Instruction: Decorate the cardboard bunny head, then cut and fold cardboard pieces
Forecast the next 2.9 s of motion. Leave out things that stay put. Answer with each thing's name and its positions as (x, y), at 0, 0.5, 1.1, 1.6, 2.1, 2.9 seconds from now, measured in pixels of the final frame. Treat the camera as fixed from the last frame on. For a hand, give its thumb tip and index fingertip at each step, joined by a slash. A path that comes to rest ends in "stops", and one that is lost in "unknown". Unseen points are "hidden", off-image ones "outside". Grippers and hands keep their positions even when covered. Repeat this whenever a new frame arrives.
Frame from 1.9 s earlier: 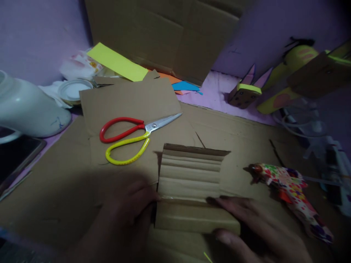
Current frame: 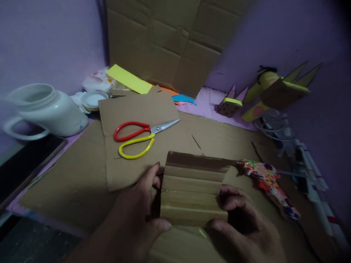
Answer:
creased brown cardboard piece: (194, 191) (201, 202) (208, 207) (220, 228) (214, 215) (209, 211)
left hand: (160, 217)/(169, 167) (173, 225)/(176, 214) (175, 222)/(181, 209) (177, 213)/(182, 211) (175, 210)/(182, 213) (190, 220)/(172, 197)
right hand: (215, 216)/(227, 212) (219, 228)/(224, 196) (219, 221)/(218, 212) (228, 220)/(215, 207) (223, 215)/(217, 209) (263, 257)/(242, 224)

